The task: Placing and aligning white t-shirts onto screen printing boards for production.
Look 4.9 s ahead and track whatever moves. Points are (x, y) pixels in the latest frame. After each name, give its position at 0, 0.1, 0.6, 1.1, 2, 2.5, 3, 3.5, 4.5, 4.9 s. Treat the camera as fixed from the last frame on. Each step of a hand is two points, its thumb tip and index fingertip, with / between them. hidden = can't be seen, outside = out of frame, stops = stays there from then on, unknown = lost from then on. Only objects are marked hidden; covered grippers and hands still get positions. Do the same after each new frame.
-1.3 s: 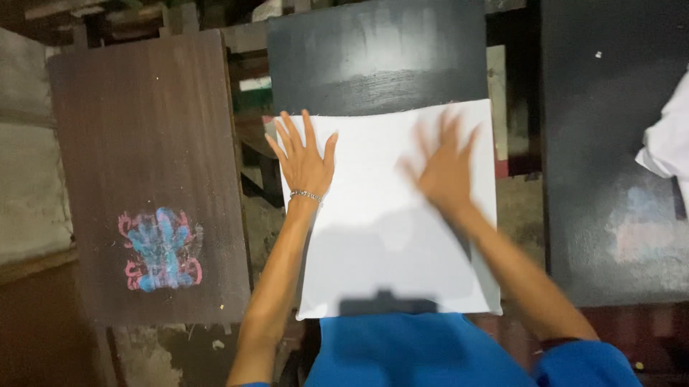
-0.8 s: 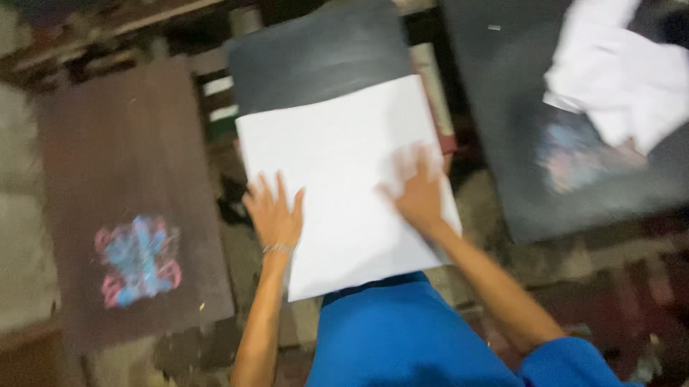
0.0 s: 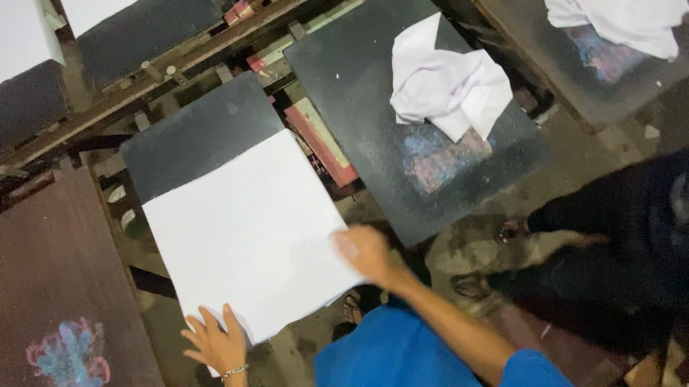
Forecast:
white t-shirt: (447, 86) (447, 86) (450, 87) (444, 115) (435, 132) (434, 135) (435, 137) (438, 145) outside (384, 58)
left hand: (226, 308)/(200, 309) (237, 300)/(212, 307) (398, 117)/(378, 108) (381, 110)/(382, 111) (362, 138)/(358, 138) (350, 151)/(349, 148) (352, 150)/(350, 149) (346, 155)/(349, 150) outside (333, 144)/(318, 141)
right hand: (342, 242)/(335, 234) (384, 183)/(381, 188) (420, 133)/(421, 136) (463, 139)/(490, 127) (494, 136)/(495, 134) (509, 132)/(506, 134) (505, 147)/(503, 150) (506, 170)/(500, 178) outside (491, 51)/(488, 56)

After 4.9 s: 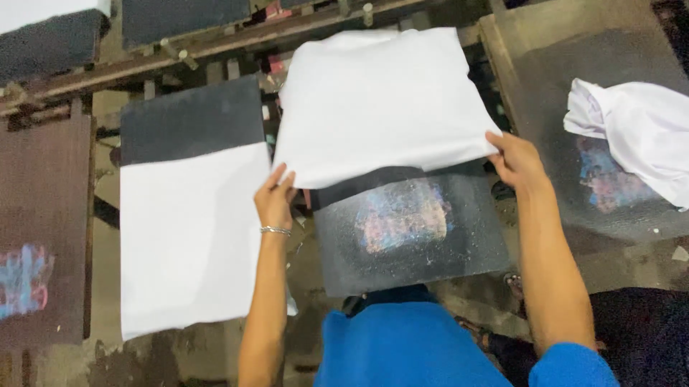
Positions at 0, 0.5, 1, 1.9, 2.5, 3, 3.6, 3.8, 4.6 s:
white t-shirt: (379, 105) (393, 164) (408, 205) (403, 198) (403, 198) (398, 201) (399, 203) (398, 205) (400, 198)
left hand: (293, 175)/(284, 165) (309, 254)/(302, 242) (318, 305)/(308, 291) (305, 177)/(316, 189) (286, 143)/(283, 147) (285, 139)/(283, 144) (297, 148)/(299, 160) (297, 153)/(305, 169) (301, 144)/(305, 167)
right hand: (488, 134)/(486, 136) (515, 209)/(513, 214) (534, 251)/(532, 253) (487, 142)/(477, 159) (489, 95)/(486, 97) (476, 97)/(476, 99) (469, 103)/(472, 112) (457, 112)/(463, 115) (457, 113)/(458, 115)

